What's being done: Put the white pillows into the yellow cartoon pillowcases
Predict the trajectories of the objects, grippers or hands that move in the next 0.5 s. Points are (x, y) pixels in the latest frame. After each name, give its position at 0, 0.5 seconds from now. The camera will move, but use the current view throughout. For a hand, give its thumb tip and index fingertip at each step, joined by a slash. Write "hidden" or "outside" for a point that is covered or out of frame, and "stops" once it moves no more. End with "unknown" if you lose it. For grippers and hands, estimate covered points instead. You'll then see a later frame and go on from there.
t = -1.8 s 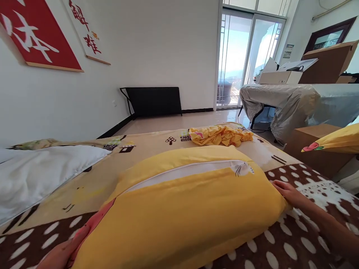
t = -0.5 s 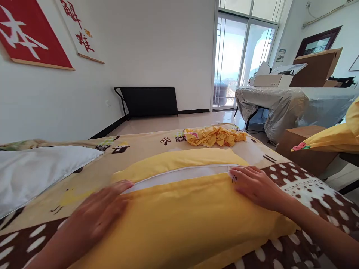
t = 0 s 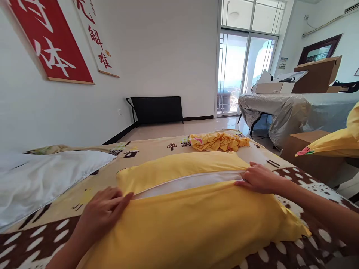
pillow in yellow cartoon pillowcase: (188, 209) (180, 195)
left hand: (128, 194)/(121, 208) (130, 169)/(122, 187)
right hand: (235, 181)/(249, 183) (226, 156)/(230, 163)

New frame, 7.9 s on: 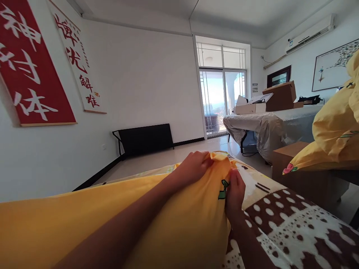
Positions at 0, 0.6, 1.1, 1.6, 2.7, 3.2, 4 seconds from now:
pillow in yellow cartoon pillowcase: (123, 220) (140, 222) (142, 223) (144, 221) (141, 226) (144, 226) (145, 224)
left hand: (213, 159)/(209, 168) (210, 155)/(207, 164) (206, 157)/(203, 162) (207, 176)/(205, 179) (210, 178)/(210, 181) (211, 175)/(208, 174) (205, 177)/(203, 180)
right hand: (230, 171)/(225, 177) (218, 182)/(217, 190) (226, 181)/(230, 174) (215, 185)/(214, 191) (230, 182)/(226, 184) (224, 179)/(223, 189) (219, 180)/(221, 182)

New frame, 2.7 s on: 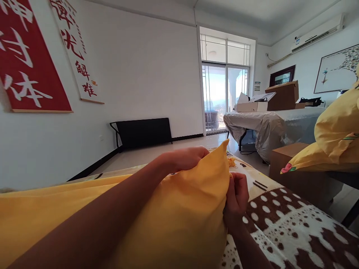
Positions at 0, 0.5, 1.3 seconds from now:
left hand: (211, 173)/(211, 176) (213, 170)/(209, 169) (206, 172)/(204, 175)
right hand: (231, 179)/(227, 180) (225, 175)/(224, 185) (220, 176)/(221, 178)

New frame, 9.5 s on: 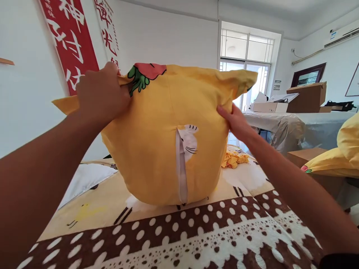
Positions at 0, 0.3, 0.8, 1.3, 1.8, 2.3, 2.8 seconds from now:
pillow in yellow cartoon pillowcase: (167, 134) (149, 152) (135, 166) (126, 177) (135, 165) (153, 155) (156, 72)
left hand: (128, 87)/(121, 77) (195, 87)/(185, 81) (190, 93)/(189, 102) (183, 107)/(180, 109) (194, 96)/(185, 73) (135, 117)/(119, 123) (112, 55)/(104, 88)
right hand: (220, 103)/(220, 97) (194, 102)/(200, 100) (195, 120)/(196, 118) (194, 114)/(199, 123) (202, 103)/(206, 115) (206, 105)/(206, 113) (237, 64)/(229, 77)

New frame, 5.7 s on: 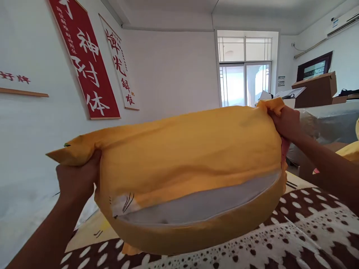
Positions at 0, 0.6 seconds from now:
pillow in yellow cartoon pillowcase: (188, 176) (194, 202)
left hand: (110, 153)/(99, 154) (129, 165)/(124, 162)

